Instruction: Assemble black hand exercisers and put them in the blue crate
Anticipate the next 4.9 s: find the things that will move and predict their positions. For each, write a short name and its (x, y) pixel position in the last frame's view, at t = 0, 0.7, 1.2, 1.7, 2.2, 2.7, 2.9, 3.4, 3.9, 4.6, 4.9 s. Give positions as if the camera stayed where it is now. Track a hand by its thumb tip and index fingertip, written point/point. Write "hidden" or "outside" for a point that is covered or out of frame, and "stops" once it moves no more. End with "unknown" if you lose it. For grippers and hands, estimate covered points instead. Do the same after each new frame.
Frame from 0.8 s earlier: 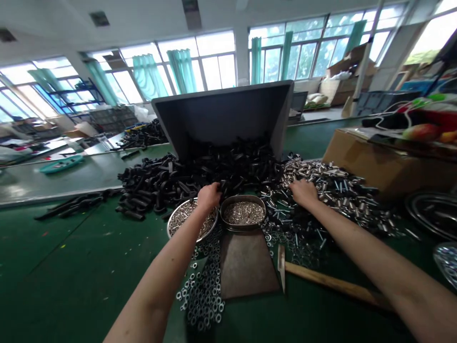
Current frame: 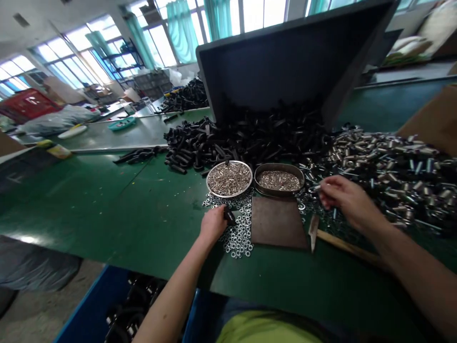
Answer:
black exerciser handle: (229, 217) (249, 247) (260, 255) (279, 254) (277, 250) (283, 260) (282, 262) (277, 258) (269, 256) (264, 238) (267, 237)
metal spring: (318, 189) (281, 248) (287, 237) (288, 239) (287, 236) (287, 236) (287, 234) (288, 231) (262, 224) (256, 218) (256, 215)
left hand: (225, 218)/(229, 212) (274, 247)/(272, 242) (279, 252)/(274, 252) (304, 263)/(294, 257) (292, 252)/(287, 249) (279, 226)/(296, 248) (283, 231)/(295, 250) (284, 235)/(290, 249) (264, 225)/(270, 236) (263, 227)/(264, 232) (263, 223)/(261, 225)
right hand: (318, 183)/(321, 185) (276, 251)/(275, 245) (280, 240)/(281, 233) (284, 242)/(281, 239) (329, 215)/(328, 220) (293, 233)/(292, 237) (288, 236)/(287, 237) (309, 208)/(308, 208) (321, 205)/(315, 200) (279, 233)/(272, 228) (274, 228)/(272, 227)

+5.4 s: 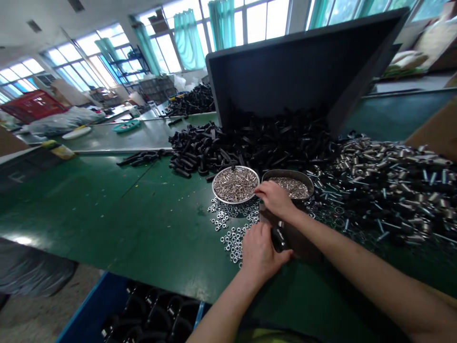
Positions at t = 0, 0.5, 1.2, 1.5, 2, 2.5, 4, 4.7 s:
black exerciser handle: (278, 240) (281, 241) (280, 242) (280, 241) (281, 243) (284, 244) (281, 252) (285, 241)
metal spring: hidden hidden hidden hidden hidden (292, 229) (285, 220) (298, 226)
left hand: (291, 252)/(276, 232) (292, 256)/(280, 233) (289, 256)/(278, 232) (290, 258)/(280, 233) (290, 258)/(279, 234) (290, 256)/(284, 226) (269, 220)/(287, 231) (301, 258)/(291, 226)
right hand: (258, 194)/(255, 196) (243, 189)/(242, 190) (273, 223)/(263, 222) (287, 227)/(282, 228) (282, 234)/(278, 229) (297, 194)/(299, 194) (292, 229)/(294, 235) (296, 235)/(291, 235)

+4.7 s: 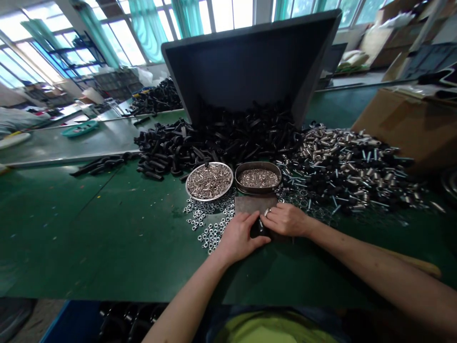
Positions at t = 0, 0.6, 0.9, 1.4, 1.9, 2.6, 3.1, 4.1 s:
wooden-handled hammer: (400, 257) (400, 257) (400, 257) (400, 257) (400, 257) (400, 257) (361, 243) (353, 251)
black exerciser handle: (256, 229) (259, 234) (246, 221) (239, 236) (248, 239) (260, 235) (258, 233) (253, 226)
metal spring: (267, 212) (273, 224) (261, 214) (249, 211) (251, 210) (267, 218) (269, 222) (264, 213)
left hand: (270, 241)/(261, 213) (269, 247)/(260, 225) (259, 227)/(248, 211) (234, 215)/(240, 217) (240, 216)/(249, 223) (268, 248)/(262, 222) (268, 247)/(257, 226) (271, 235)/(252, 217)
right hand: (265, 221)/(263, 222) (322, 239)/(323, 232) (307, 233)/(303, 229) (262, 221)/(260, 225) (259, 221)/(260, 225) (272, 225)/(272, 226) (320, 230)/(313, 222) (315, 242)/(309, 226)

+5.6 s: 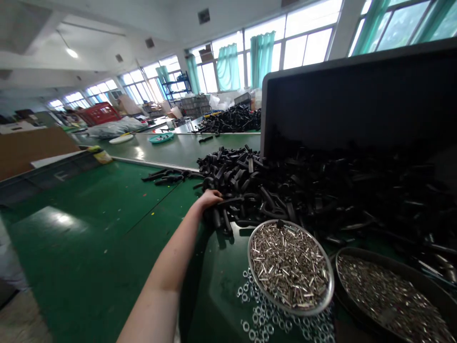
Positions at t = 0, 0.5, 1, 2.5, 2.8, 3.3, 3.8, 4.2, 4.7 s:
black hooked exerciser handle: hidden (202, 221) (208, 267) outside outside outside stops
left hand: (224, 202)/(222, 198) (223, 229)/(217, 218) (237, 292)/(220, 273) unknown

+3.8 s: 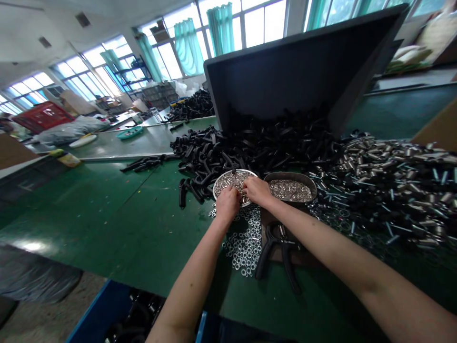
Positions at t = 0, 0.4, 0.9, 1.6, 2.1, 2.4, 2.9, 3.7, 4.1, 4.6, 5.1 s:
wooden-handled hammer: outside outside outside outside outside outside (381, 266) outside (379, 278) stops
black exerciser handle: (288, 264) (288, 264) (288, 264) (288, 264) (288, 264) (287, 264) (287, 264) (262, 235) (270, 248) stops
metal spring: (282, 232) (282, 232) (282, 232) (282, 232) (283, 233) (282, 233) (283, 234) (271, 218) (289, 229) stops
black hooked exerciser handle: (266, 250) (266, 250) (266, 250) (272, 237) (274, 231) (273, 230) (274, 230) (278, 254) (298, 254) (295, 260) (295, 260)
left hand: (239, 196)/(240, 196) (241, 194)/(241, 195) (244, 196)/(242, 193) (275, 235)/(276, 238) (277, 237)/(277, 239) (280, 239)/(277, 241) (280, 241)/(278, 244) (282, 248)/(281, 237) (305, 268)/(295, 244) (280, 192)/(278, 190) (281, 185)/(282, 186)
right hand: (244, 189)/(244, 190) (244, 189)/(244, 190) (279, 211)/(276, 214) (295, 228)/(290, 221) (356, 271)/(357, 265) (354, 267)/(354, 264) (310, 226)/(302, 226) (359, 265)/(351, 255) (301, 199)/(303, 197) (301, 192)/(296, 192) (304, 218)/(300, 216)

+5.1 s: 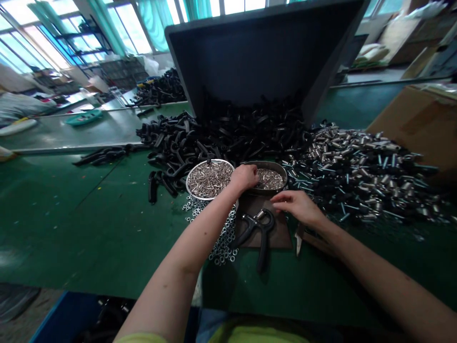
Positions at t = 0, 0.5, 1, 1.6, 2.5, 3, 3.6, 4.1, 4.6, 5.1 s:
wooden-handled hammer: (325, 249) (325, 249) (325, 249) (325, 249) (325, 249) (375, 273) (329, 231) (343, 252) (316, 256) (385, 281)
black exerciser handle: (244, 234) (244, 234) (244, 234) (250, 222) (247, 223) (245, 224) (246, 225) (248, 232) (246, 229) (151, 233)
metal spring: (260, 214) (260, 214) (260, 214) (260, 213) (260, 215) (260, 217) (259, 217) (259, 217) (208, 215) (164, 213)
black hooked exerciser handle: (264, 244) (264, 244) (264, 244) (266, 244) (267, 245) (265, 246) (266, 247) (267, 248) (267, 254) (172, 238)
left hand: (255, 174)/(256, 175) (242, 200)/(240, 198) (247, 218)/(241, 219) (263, 227)/(259, 225) (263, 228)/(259, 222) (250, 238)/(262, 222) (248, 238)/(261, 221) (248, 241)/(250, 228) (249, 238)/(249, 234) (163, 231)/(159, 234)
right hand: (274, 204)/(271, 202) (264, 213)/(267, 211) (262, 213)/(265, 210) (262, 214)/(265, 210) (262, 216)/(264, 208) (332, 255)/(339, 252) (306, 215)/(294, 203) (320, 236)/(301, 215) (298, 241)/(284, 228) (330, 243)/(323, 233)

